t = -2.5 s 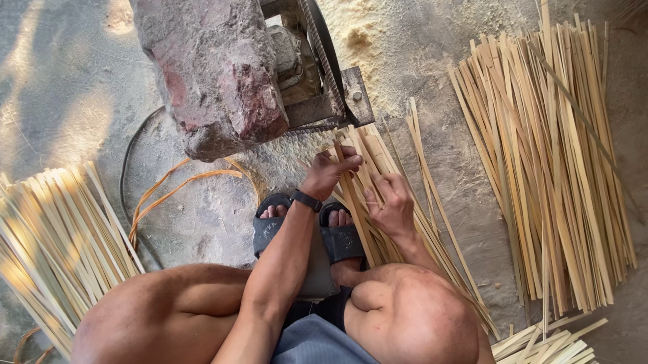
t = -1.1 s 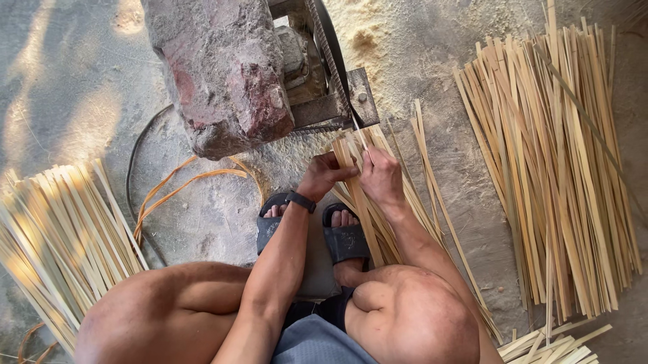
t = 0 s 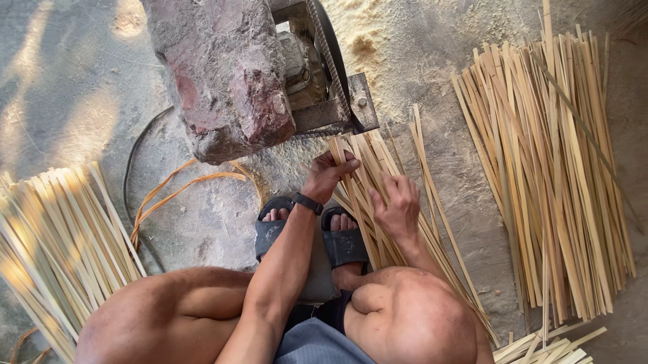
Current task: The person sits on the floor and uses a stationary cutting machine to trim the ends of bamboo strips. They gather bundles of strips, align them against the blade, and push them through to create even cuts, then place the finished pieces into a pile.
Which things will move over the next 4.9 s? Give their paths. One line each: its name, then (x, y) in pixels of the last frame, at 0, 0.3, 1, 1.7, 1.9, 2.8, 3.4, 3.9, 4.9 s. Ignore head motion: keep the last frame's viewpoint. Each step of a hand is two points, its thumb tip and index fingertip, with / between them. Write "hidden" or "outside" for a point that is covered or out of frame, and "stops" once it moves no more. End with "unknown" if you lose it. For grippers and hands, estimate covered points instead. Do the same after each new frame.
right hand: (373, 186)/(378, 179) (371, 165)/(370, 164) (372, 179)/(371, 171) (371, 190)/(372, 184) (375, 183)/(373, 176) (373, 180)/(372, 174) (378, 181)/(381, 173) (363, 150)/(363, 150) (375, 172)/(375, 163)

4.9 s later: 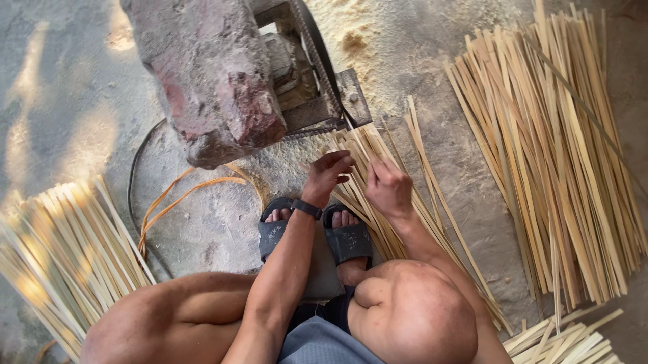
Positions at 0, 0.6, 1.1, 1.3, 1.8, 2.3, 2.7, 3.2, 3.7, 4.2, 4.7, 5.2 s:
narrow pile of bamboo strips: (421, 222) (421, 222) (428, 250) (423, 240) (427, 232) stops
thick bundle of bamboo strips: hidden hidden hidden hidden hidden hidden (586, 153) (624, 181) (621, 228) (507, 214) (498, 172) (556, 273)
left hand: (345, 159)/(347, 154) (376, 185)/(373, 175) (413, 237)/(433, 225) (418, 225)/(432, 214) (434, 218)/(456, 201) (411, 227)/(435, 207) (400, 235)/(417, 216) (426, 225)/(437, 206) (546, 209)/(520, 160) (491, 175)/(489, 154) (520, 159)/(524, 142) outside
right hand: (371, 167)/(371, 158) (391, 261)/(434, 224) (421, 263)/(458, 247) (467, 230)/(513, 218) (539, 187)/(599, 161) (582, 189)/(601, 178) (568, 184)/(607, 163) (610, 199)/(632, 190) (623, 268)/outside (521, 231)/(529, 221) (496, 236)/(534, 206) (461, 272)/(525, 245)

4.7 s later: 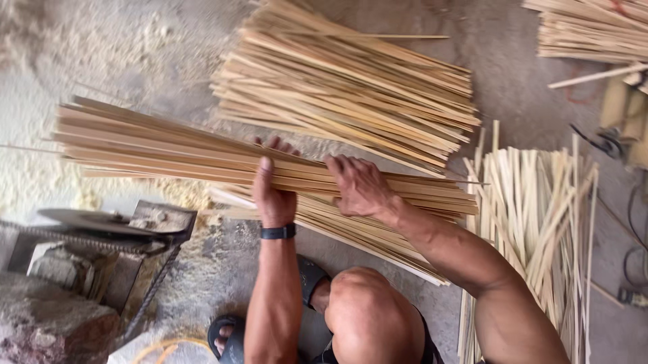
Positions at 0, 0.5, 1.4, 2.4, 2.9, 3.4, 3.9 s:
thick bundle of bamboo strips: (278, 170) (279, 257) (282, 328) (310, 282) (299, 270) (281, 267) (272, 274)
single bamboo strip: hidden hidden hidden hidden (303, 256) (284, 253) (297, 246)
left hand: (260, 163)/(265, 141) (264, 245)/(207, 204) outside/(329, 363) (224, 268)/(222, 249) (228, 242)/(233, 234) (216, 247)/(220, 241) (201, 253)/(201, 249)
right hand: (340, 195)/(331, 157) (275, 291)/(285, 234) (266, 338)/(285, 248) (344, 297)/(329, 255) (260, 252)/(259, 244) (247, 255)/(247, 245) (227, 236)/(228, 233)

